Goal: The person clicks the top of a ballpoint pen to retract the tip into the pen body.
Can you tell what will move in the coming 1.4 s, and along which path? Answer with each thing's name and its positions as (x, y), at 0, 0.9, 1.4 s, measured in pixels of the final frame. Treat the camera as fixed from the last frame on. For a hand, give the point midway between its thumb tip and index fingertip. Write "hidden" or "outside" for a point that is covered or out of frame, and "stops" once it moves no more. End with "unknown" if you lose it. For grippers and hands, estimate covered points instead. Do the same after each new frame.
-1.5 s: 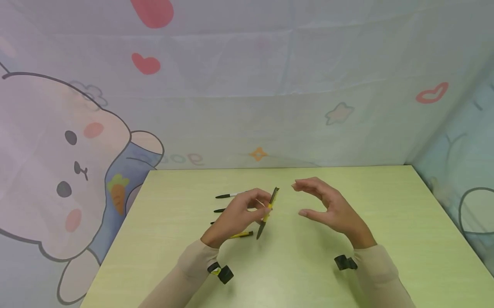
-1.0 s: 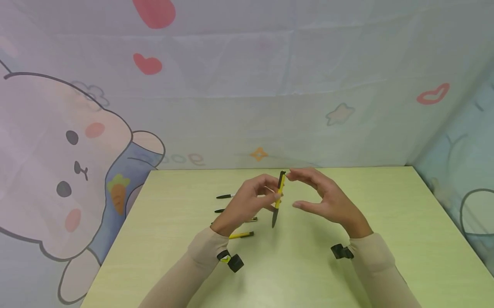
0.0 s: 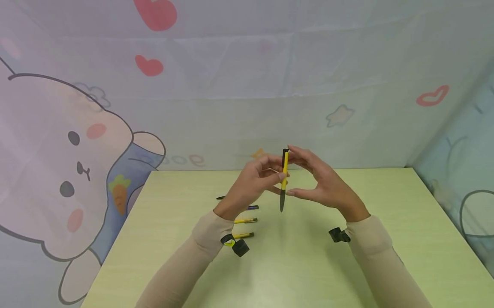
yellow ballpoint pen with black grip: (284, 180) (284, 169) (283, 169)
left hand: (282, 170) (281, 161) (282, 160)
right hand: (285, 170) (283, 162) (283, 161)

